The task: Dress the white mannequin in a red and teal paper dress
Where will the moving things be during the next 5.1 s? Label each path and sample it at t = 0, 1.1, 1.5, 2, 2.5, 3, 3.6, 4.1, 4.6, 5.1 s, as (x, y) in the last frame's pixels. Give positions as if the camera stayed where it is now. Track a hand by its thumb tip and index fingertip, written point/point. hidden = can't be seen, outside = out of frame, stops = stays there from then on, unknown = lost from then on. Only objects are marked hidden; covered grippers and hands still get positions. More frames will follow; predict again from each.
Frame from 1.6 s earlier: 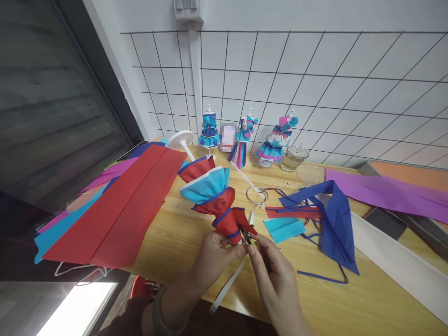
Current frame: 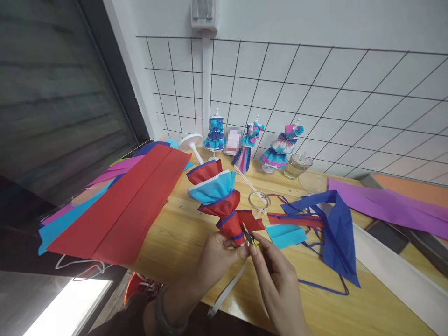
white mannequin in red and teal paper dress: (217, 196) (222, 196) (221, 197) (220, 197) (215, 201) (224, 206) (243, 219) (249, 222) (243, 220) (243, 220)
yellow and black scissors: (251, 240) (254, 236) (253, 236) (250, 232) hidden hidden (306, 280) stops
small red paper piece with blue stripes: (251, 221) (257, 220) (255, 220) (257, 218) (279, 236) (275, 258) (269, 262) stops
left hand: (258, 250)/(254, 245) (267, 260)/(258, 259) (267, 259)/(259, 258) (263, 258)/(259, 254) (242, 260)/(243, 253) (234, 270)/(243, 262) (250, 295)/(254, 277) (253, 303)/(259, 285) (249, 291)/(253, 279) (251, 291)/(257, 276)
right hand: (251, 251)/(249, 236) (253, 246)/(251, 233) (253, 245)/(249, 233) (252, 245)/(253, 227) (279, 248)/(275, 246) (280, 268)/(277, 266) (261, 263)/(242, 243) (263, 269)/(243, 243) (277, 272)/(257, 247) (263, 278)/(244, 258)

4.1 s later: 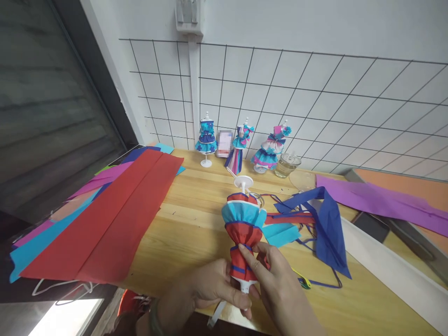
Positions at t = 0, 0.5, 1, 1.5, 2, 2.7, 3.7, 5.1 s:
white mannequin in red and teal paper dress: (244, 226) (238, 223) (238, 224) (240, 227) (250, 261) (214, 210) (225, 207) (223, 201)
left hand: (253, 311)/(257, 290) (247, 299)/(251, 284) (249, 299)/(255, 281) (236, 311)/(243, 300) outside (178, 178)/(177, 175) (234, 170)/(230, 172) (234, 176)/(232, 163)
right hand: (260, 272)/(239, 247) (274, 275)/(253, 252) (261, 283)/(240, 264) (285, 251)/(275, 228) (287, 208)/(277, 203) (240, 233)/(238, 225) (232, 191)/(230, 194) (288, 264)/(284, 273)

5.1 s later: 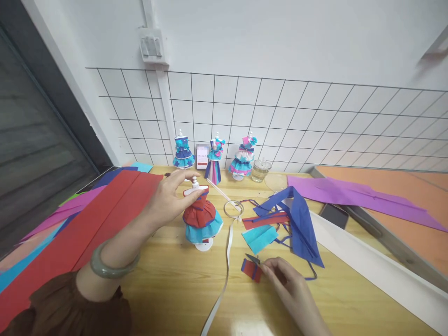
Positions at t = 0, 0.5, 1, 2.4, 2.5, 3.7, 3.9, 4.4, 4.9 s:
yellow and black scissors: (257, 261) (270, 270) (268, 270) (283, 269) stops
small red paper piece with blue stripes: (251, 270) (251, 270) (251, 270) (251, 271) (251, 273) (244, 296) (244, 308) outside outside
left hand: (203, 190)/(200, 178) (197, 192)/(197, 168) (207, 243)/(202, 227) (243, 268)/(245, 270) (244, 270)/(244, 266) (241, 276)/(236, 260) (241, 285)/(234, 267) (254, 325)/(243, 296) outside/(261, 323)
right hand: (265, 266)/(264, 276) (281, 271)/(279, 276) (271, 277)/(270, 271) (268, 277)/(263, 270) (265, 275)/(259, 270) (259, 315)/(250, 282) (257, 335)/(245, 306) outside outside

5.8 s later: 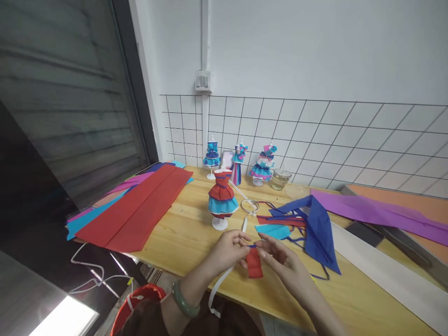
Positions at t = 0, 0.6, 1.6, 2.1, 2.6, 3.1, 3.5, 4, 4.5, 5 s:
small red paper piece with blue stripes: (254, 262) (260, 226) (262, 226) (260, 228) (259, 228) (260, 225) stops
left hand: (255, 250)/(252, 242) (262, 221)/(262, 219) (260, 221)/(259, 220) (258, 221)/(258, 220) (258, 222)/(259, 221) (260, 224)/(261, 223) (260, 225)/(261, 225) (261, 225)/(261, 223) (260, 223)/(263, 227) (258, 217)/(260, 219)
right hand: (261, 250)/(256, 235) (260, 214)/(255, 211) (264, 219)/(262, 220) (264, 223)/(261, 222) (263, 225)/(259, 223) (263, 223)/(259, 223) (262, 225)/(258, 224) (262, 223)/(261, 226) (262, 222)/(262, 226) (264, 220)/(263, 223)

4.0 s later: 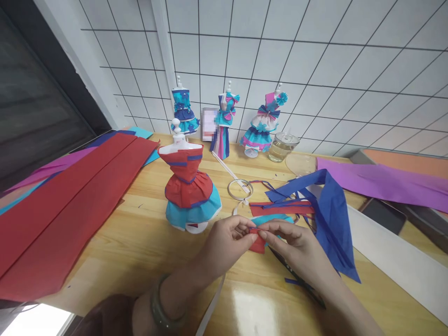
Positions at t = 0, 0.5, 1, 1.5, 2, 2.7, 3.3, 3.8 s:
left hand: (258, 236)/(257, 229) (256, 232)/(260, 235) (253, 223)/(255, 221) (259, 233)/(258, 234) (255, 224)/(255, 228) (256, 225)/(253, 231) (255, 224)/(252, 227) (255, 234)/(248, 216)

